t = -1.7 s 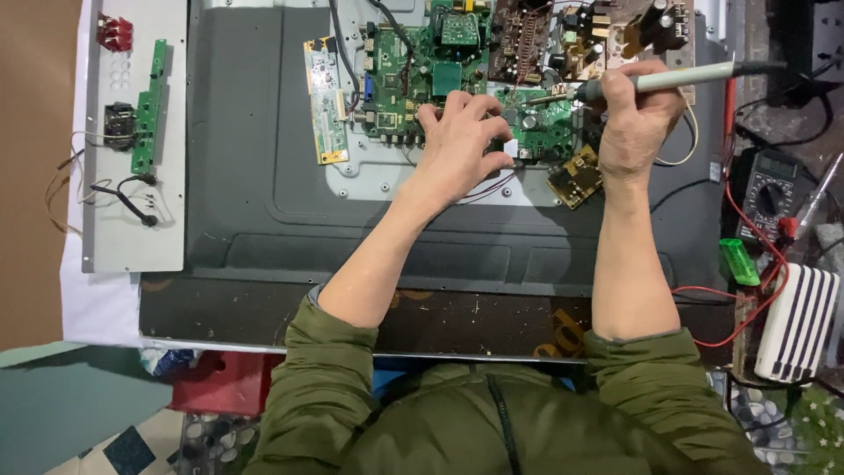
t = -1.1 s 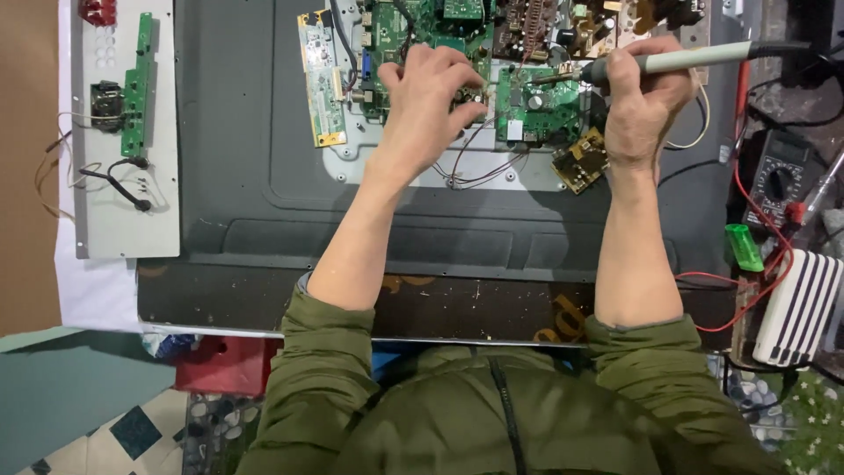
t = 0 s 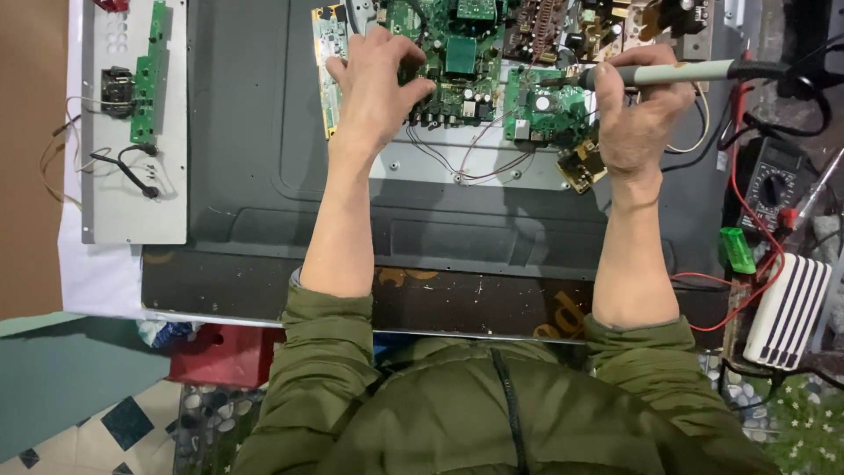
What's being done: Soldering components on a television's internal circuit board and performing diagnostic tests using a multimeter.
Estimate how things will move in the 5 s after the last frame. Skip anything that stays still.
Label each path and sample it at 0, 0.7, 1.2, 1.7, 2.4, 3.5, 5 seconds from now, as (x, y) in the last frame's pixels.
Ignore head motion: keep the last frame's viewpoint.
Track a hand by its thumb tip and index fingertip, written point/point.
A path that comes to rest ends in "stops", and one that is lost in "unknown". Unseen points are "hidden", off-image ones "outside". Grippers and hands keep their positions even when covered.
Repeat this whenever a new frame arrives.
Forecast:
soldering iron: (659, 74) outside outside outside hidden hidden hidden
red multimeter probe: (738, 100) (738, 100) (738, 100) (742, 79) (558, 110) (546, 106) (495, 101)
left hand: (433, 82)/(422, 67) (432, 84)/(424, 74) (433, 83)/(427, 72) (435, 86)/(426, 78) (565, 117)/(575, 105) (435, 116)/(420, 102) (435, 120)/(423, 102)
right hand: (603, 62)/(614, 68) outside outside (749, 101)/(741, 94) (594, 120)/(586, 113) (542, 97)/(541, 95) (494, 99)/(491, 96)

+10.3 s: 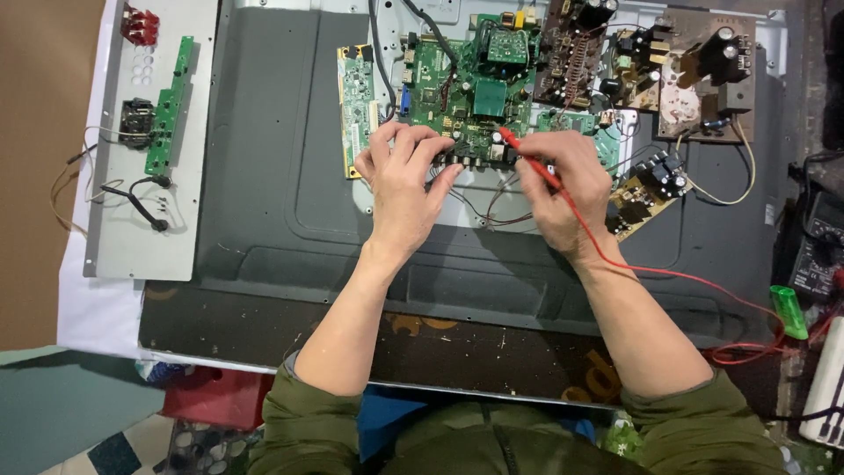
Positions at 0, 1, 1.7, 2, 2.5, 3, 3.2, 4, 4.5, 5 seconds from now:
red multimeter probe: (530, 160) (505, 175) (495, 176) (497, 177) stops
right hand: (518, 154)/(516, 151) (492, 169)/(490, 160) (481, 169)/(482, 160) (481, 170)/(484, 164) (483, 169)/(485, 165) stops

